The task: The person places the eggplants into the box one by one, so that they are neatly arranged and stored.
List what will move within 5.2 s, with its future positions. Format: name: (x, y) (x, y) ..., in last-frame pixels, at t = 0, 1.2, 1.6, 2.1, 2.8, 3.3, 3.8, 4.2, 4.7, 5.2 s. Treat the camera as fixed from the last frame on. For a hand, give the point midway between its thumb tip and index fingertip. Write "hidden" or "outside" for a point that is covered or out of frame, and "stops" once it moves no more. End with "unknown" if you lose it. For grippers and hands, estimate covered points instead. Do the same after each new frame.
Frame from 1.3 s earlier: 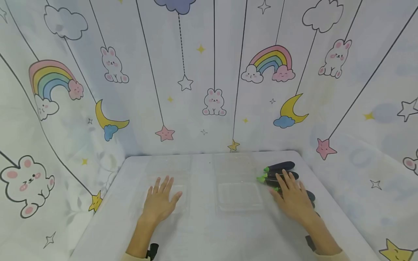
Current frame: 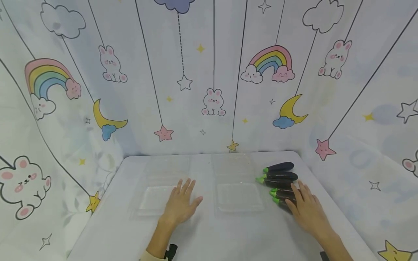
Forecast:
dark purple eggplant with green stem: (286, 206) (286, 206) (286, 206) (286, 206) (291, 207) (290, 208) (290, 200) (285, 195) (279, 191) (269, 187)
right hand: (292, 193) (298, 205) (299, 208) (302, 210) (304, 213) (303, 214) (302, 205) (297, 199) (290, 195) (279, 190)

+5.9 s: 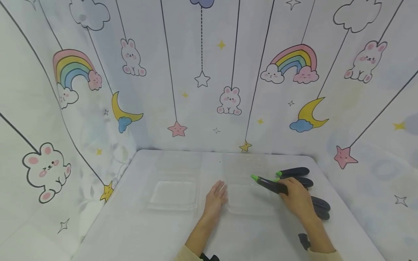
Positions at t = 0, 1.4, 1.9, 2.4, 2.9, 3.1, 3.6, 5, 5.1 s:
dark purple eggplant with green stem: (270, 186) (251, 184) stops
right hand: (281, 188) (261, 185) (260, 188) (261, 185) (269, 183) (274, 183) (285, 185) (308, 205) (308, 206)

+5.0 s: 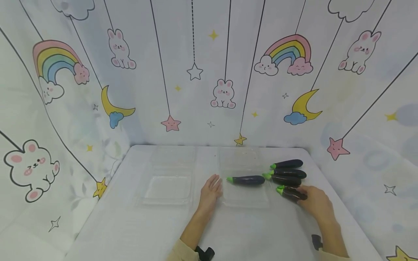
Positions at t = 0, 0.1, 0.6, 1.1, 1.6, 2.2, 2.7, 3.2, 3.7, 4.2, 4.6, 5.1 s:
dark purple eggplant with green stem: (295, 195) (295, 195) (294, 197) (291, 193) (288, 187) (277, 182) (268, 180) (258, 180) (251, 181) (245, 184) stops
right hand: (301, 198) (301, 198) (304, 202) (302, 197) (299, 191) (288, 185) (278, 183) (268, 182) (261, 183) (255, 186) stops

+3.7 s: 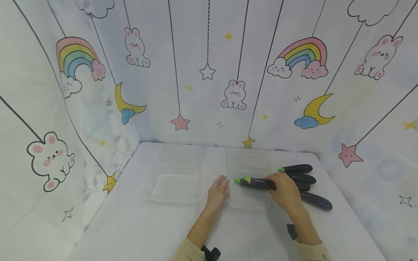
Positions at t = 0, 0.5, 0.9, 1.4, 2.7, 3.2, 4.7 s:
dark purple eggplant with green stem: (262, 183) (255, 186) (255, 187) stops
right hand: (270, 186) (263, 189) (262, 190) (261, 191) (268, 185) (278, 184) (308, 195)

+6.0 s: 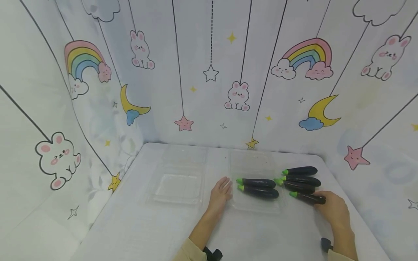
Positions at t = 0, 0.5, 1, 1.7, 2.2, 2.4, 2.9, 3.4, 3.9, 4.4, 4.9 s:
dark purple eggplant with green stem: (312, 199) (310, 196) (308, 192) (298, 188) (282, 186) (276, 187) (266, 189) (260, 192) (258, 196) (258, 199) (257, 201)
right hand: (318, 201) (317, 200) (315, 196) (304, 191) (289, 189) (284, 189) (273, 191) (268, 193) (265, 198) stops

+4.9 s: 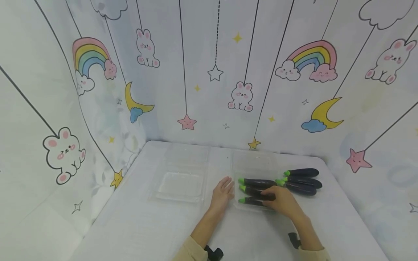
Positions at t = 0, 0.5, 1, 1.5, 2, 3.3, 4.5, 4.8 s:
left hand: (232, 186) (232, 184) (230, 176) (230, 167) stops
right hand: (265, 200) (267, 189) (279, 174) (281, 168) (282, 170) (282, 170) (282, 176) (286, 180)

